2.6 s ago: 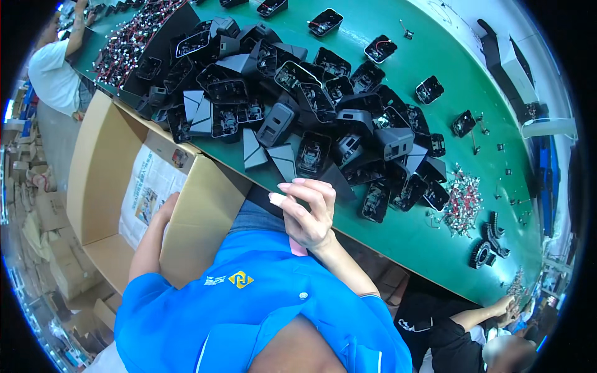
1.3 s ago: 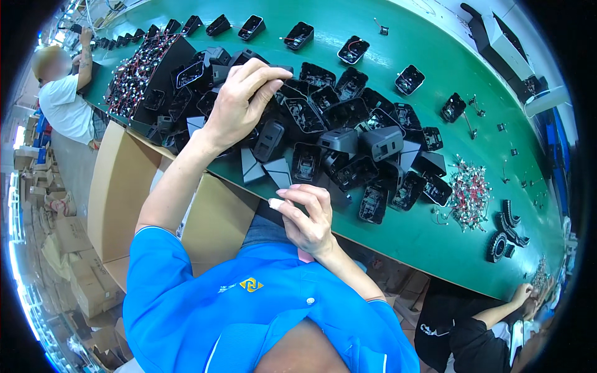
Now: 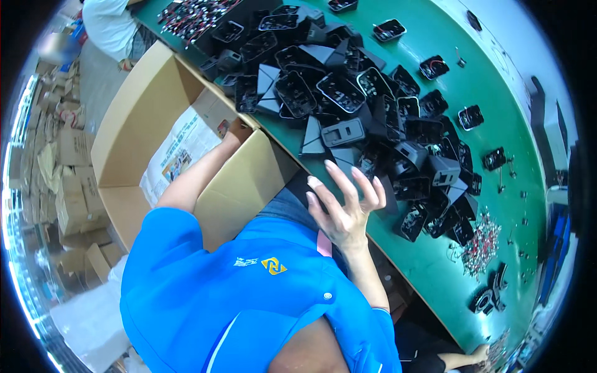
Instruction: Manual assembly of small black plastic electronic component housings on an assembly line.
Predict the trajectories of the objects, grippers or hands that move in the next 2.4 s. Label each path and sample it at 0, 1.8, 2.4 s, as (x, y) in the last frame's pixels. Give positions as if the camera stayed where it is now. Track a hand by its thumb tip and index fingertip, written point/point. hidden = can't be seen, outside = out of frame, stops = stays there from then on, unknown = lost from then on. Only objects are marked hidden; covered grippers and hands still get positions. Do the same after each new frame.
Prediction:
newspaper sheet: (187, 152) (349, 346) (307, 329)
left hand: (252, 126)/(246, 122) (302, 183)/(308, 174) (355, 146)/(361, 134)
right hand: (310, 192)/(312, 180) (370, 332)/(376, 329) (331, 255)/(333, 259)

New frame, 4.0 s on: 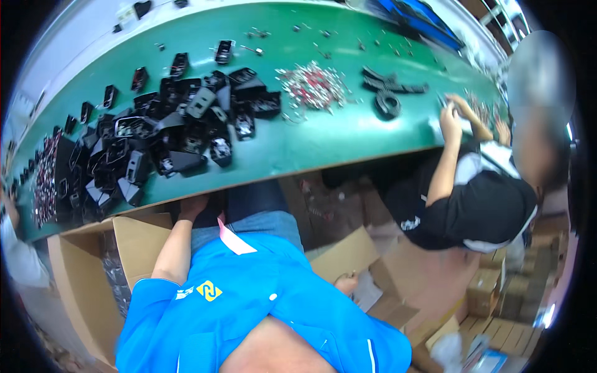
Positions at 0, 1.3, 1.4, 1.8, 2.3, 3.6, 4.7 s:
small black switch with wires: hidden (290, 29) (290, 29) (285, 26) (246, 15) hidden hidden
left hand: (204, 189)/(199, 183) (207, 215)/(195, 203) (207, 216)/(197, 205) (203, 219)/(206, 210) (188, 214)/(195, 200) (173, 211)/(170, 200) (191, 207)/(199, 195)
right hand: (352, 269)/(354, 266) (245, 41)/(253, 37) (240, 42)/(248, 40) (290, 30)/(300, 30) (242, 22)/(252, 18) (49, 180)/(42, 184) (105, 57)/(107, 51)

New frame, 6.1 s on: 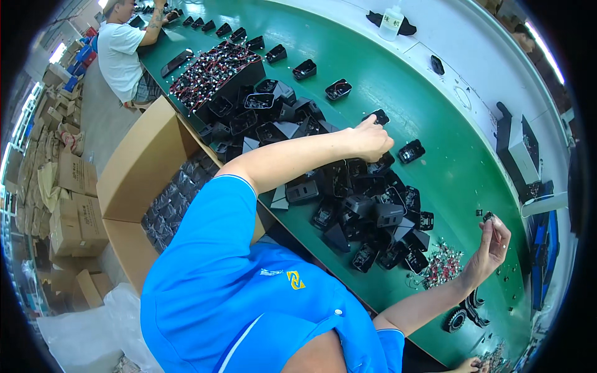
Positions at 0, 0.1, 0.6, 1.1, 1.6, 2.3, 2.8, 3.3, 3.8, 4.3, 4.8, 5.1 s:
black plastic housing: (381, 163) (381, 164) (410, 174) (406, 185) (413, 177) (431, 184) (425, 178) (443, 190) (448, 184) (437, 165) (433, 170) (425, 160)
small black switch with wires: (488, 217) (487, 218) (468, 203) (440, 201) (405, 192) (399, 194) (392, 183) hidden hidden hidden hidden hidden
left hand: (377, 151)/(377, 147) (378, 152)/(377, 151) (413, 163)/(424, 164) (399, 169)/(416, 180) (403, 166)/(417, 155) (408, 168)/(423, 157) (407, 174)/(413, 154) (415, 204)/(425, 174) (421, 201)/(428, 168) (367, 132)/(366, 116) (352, 134)/(352, 124) (350, 134)/(352, 125)
right hand: (487, 225)/(490, 223) (488, 225)/(492, 222) (475, 213)/(486, 209) (449, 207)/(456, 202) (417, 194)/(426, 195) (408, 189)/(415, 196) (404, 193)/(410, 195) (410, 196)/(420, 186) (409, 200)/(421, 193) (418, 172)/(430, 168) (415, 180)/(428, 170) (451, 177)/(464, 173)

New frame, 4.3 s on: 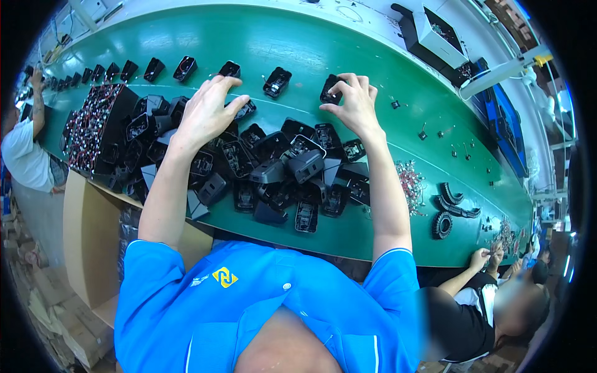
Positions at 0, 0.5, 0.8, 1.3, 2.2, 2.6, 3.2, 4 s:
black plastic housing: (332, 90) (335, 96) (318, 91) stops
black plastic housing: (244, 110) (245, 109) (243, 109) (250, 90) (253, 125) (280, 125) (311, 134) (302, 118)
small black switch with wires: (396, 104) (396, 104) (391, 103) (384, 101) (363, 93) (276, 140) hidden hidden
left hand: (242, 96)/(235, 81) (237, 104)/(234, 94) (236, 105)/(235, 95) (242, 99)/(257, 79) (243, 126)/(255, 97) (259, 121)/(272, 94) (303, 153)/(295, 105) (291, 130)/(295, 115)
right hand: (323, 105)/(334, 94) (326, 113)/(335, 96) (364, 92)/(376, 82) (385, 104)/(384, 101) (363, 100)/(366, 96) (285, 150)/(285, 143) (305, 145)/(306, 131) (293, 146)/(300, 132)

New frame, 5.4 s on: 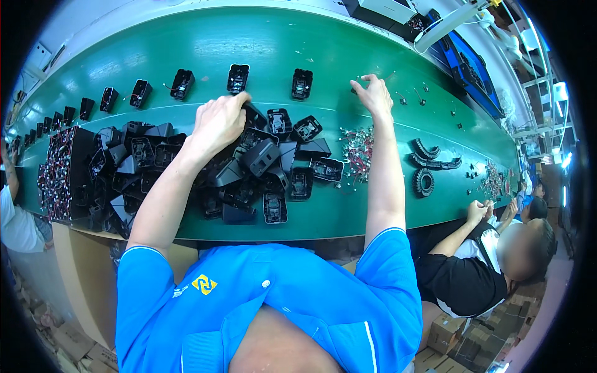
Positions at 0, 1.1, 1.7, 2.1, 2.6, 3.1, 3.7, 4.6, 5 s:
black plastic housing: (254, 116) (221, 125) (236, 124) (249, 118) (270, 130) (331, 86) (323, 88) stops
black plastic housing: (279, 121) (279, 121) (279, 121) (279, 121) (279, 121) (279, 121) (280, 124) (236, 96) (232, 117)
small black switch with wires: (355, 90) (351, 95) (238, 135) hidden hidden hidden hidden hidden hidden
small black switch with wires: hidden (340, 81) (340, 81) (340, 81) (340, 81) hidden hidden (339, 66) (210, 179)
left hand: (241, 111)/(243, 99) (212, 113)/(231, 90) (224, 120)/(234, 90) (251, 129)/(247, 101) (265, 153)/(261, 109) (256, 129)/(256, 105) (273, 117)/(285, 110) (236, 95)/(255, 88) (232, 115)/(251, 100)
right hand: (355, 88)/(362, 82) (352, 98)/(352, 94) (253, 143)/(250, 138) (259, 143)/(259, 134) (263, 147)/(265, 131) (322, 103)/(330, 90) (350, 84)/(355, 79) (338, 76)/(341, 70) (236, 190)/(230, 182)

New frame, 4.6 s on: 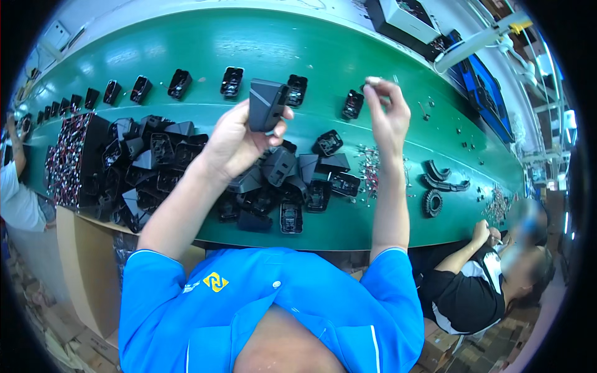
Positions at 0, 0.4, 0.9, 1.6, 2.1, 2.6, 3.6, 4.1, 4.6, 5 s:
black plastic housing: (266, 104) (257, 126) (263, 136) (284, 132) (310, 138) (385, 112) (375, 111) stops
black plastic housing: (278, 166) (278, 166) (278, 166) (278, 166) (278, 166) (278, 166) (243, 129) (265, 133) (280, 133) (284, 129)
small black switch with wires: (368, 86) (243, 190) (271, 167) hidden hidden hidden hidden hidden hidden hidden
small black switch with wires: hidden (390, 117) (390, 117) (390, 117) (390, 117) (392, 113) (393, 110) (413, 107) (312, 143) (283, 140)
left hand: (267, 104)/(285, 98) (259, 123)/(280, 110) (256, 130)/(269, 107) (286, 148)/(278, 113) (297, 155)/(296, 121) (299, 163)/(298, 131) (237, 107)/(259, 98) (250, 127)/(265, 106) (262, 121)/(285, 102) (253, 122)/(273, 100)
right hand: (365, 95)/(369, 90) (257, 198)/(253, 190) (278, 168)/(278, 166) (289, 156)/(290, 149) (296, 157)/(302, 143) (370, 124)/(377, 112) (391, 109)/(395, 111) (416, 110)/(416, 108) (313, 148)/(318, 139) (288, 149)/(284, 144)

